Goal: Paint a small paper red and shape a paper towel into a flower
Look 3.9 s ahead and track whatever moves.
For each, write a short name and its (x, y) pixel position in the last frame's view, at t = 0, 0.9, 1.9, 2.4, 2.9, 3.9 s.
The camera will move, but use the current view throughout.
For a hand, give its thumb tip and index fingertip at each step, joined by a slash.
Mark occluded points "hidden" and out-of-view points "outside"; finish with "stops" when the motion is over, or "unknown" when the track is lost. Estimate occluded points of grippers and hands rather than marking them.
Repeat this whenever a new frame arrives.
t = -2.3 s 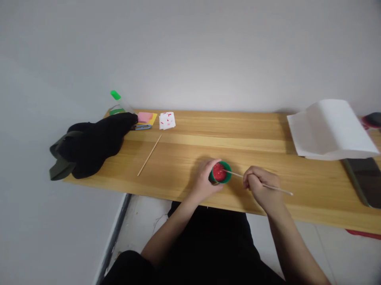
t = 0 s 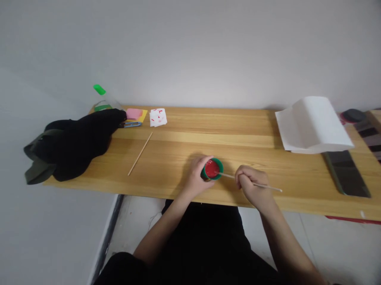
wooden stick with red-stained tip: (249, 181) (247, 184) (250, 180) (244, 184) (244, 175) (242, 178)

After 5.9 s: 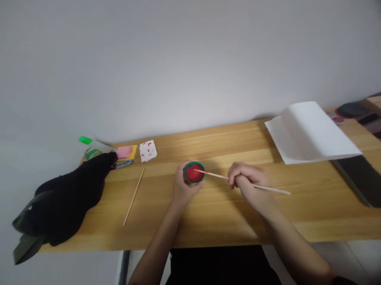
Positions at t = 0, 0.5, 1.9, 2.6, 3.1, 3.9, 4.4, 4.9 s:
green cap with red paint: (194, 173) (183, 159) stops
wooden stick with red-stained tip: (242, 182) (217, 167) (219, 174) (208, 224) (200, 248) (201, 234) (193, 226) (196, 230)
folded paper towel with red stains: (148, 150) (148, 150) (143, 157) (180, 195) (179, 208) (174, 216) (165, 204) (174, 202)
left hand: (203, 180)/(190, 164) (192, 169)/(176, 150) (134, 158)/(136, 159) (169, 194)/(171, 190) (164, 207)/(169, 200) (158, 202)/(167, 210) (150, 200)/(158, 199) (159, 197)/(170, 194)
right hand: (236, 177)/(231, 188) (215, 163)/(210, 172) (215, 167)/(209, 171) (202, 217)/(194, 220) (203, 247)/(189, 248) (201, 232)/(198, 233) (194, 236)/(192, 222) (195, 235)/(194, 231)

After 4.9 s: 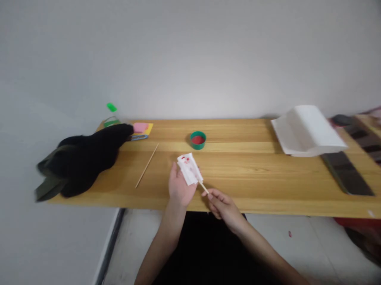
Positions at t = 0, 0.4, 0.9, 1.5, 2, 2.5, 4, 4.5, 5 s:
wooden stick with red-stained tip: (207, 192) (215, 192) (220, 198) (223, 202) (225, 207) (223, 202) (229, 198) (232, 203) (231, 201)
folded paper towel with red stains: (189, 169) (196, 169) (201, 173) (203, 170) (214, 175) (214, 169) stops
left hand: (175, 163)/(187, 160) (190, 164)/(197, 156) (200, 162)/(205, 166) (202, 161)/(205, 170) (206, 157)/(216, 174) (202, 151)/(209, 167) (200, 151)/(205, 164) (200, 150)/(205, 167) (199, 153)/(204, 168)
right hand: (208, 192)/(203, 196) (218, 192)/(209, 196) (224, 200)/(216, 204) (226, 205)/(222, 212) (231, 215)/(229, 220) (223, 206)/(220, 217) (233, 206)/(226, 212) (239, 209)/(237, 220) (235, 208)/(228, 217)

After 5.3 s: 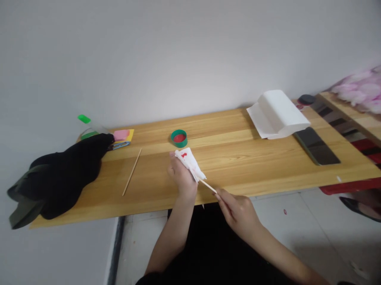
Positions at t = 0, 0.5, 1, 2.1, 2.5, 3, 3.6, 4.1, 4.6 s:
wooden stick with red-stained tip: (213, 190) (215, 191) (218, 192) (228, 191) (225, 190) (211, 194) (203, 190) (205, 190) (206, 193)
folded paper towel with red stains: (190, 163) (185, 162) (186, 162) (188, 160) (198, 164) (195, 166) (188, 165) (188, 166) (183, 164)
left hand: (171, 152)/(180, 166) (167, 151)/(176, 163) (166, 154)/(174, 162) (165, 155)/(179, 160) (174, 156)/(190, 161) (181, 156)/(194, 173) (174, 154)/(186, 169) (173, 154)/(184, 168) (169, 154)/(180, 167)
right hand: (220, 197)/(211, 196) (220, 197)/(211, 191) (220, 197)/(212, 197) (231, 197)/(222, 192) (227, 195)/(218, 189) (212, 197)/(207, 204) (204, 192)/(204, 203) (206, 192)/(205, 205) (209, 197)/(205, 197)

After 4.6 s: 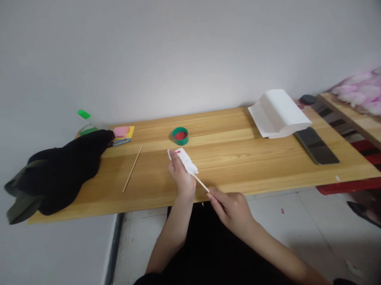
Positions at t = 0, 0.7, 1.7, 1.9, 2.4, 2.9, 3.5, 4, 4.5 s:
wooden stick with red-stained tip: (207, 190) (210, 188) (209, 189) (209, 189) (214, 189) (215, 187) (218, 189) (228, 191) (243, 182)
folded paper towel with red stains: (185, 161) (192, 159) (190, 161) (191, 161) (194, 158) (196, 156) (201, 156) (219, 152) (238, 145)
left hand: (171, 150)/(182, 164) (187, 149)/(192, 163) (186, 148)/(188, 162) (187, 147)/(188, 162) (187, 146)/(193, 161) (189, 143)/(194, 158) (196, 142)/(198, 158) (218, 139)/(215, 153) (233, 128)/(233, 142)
right hand: (210, 194)/(206, 194) (213, 187)/(207, 201) (213, 193)/(210, 197) (212, 194)/(210, 203) (219, 188)/(216, 203) (217, 190)/(213, 202) (220, 192)/(219, 204) (239, 180)/(227, 193) unknown

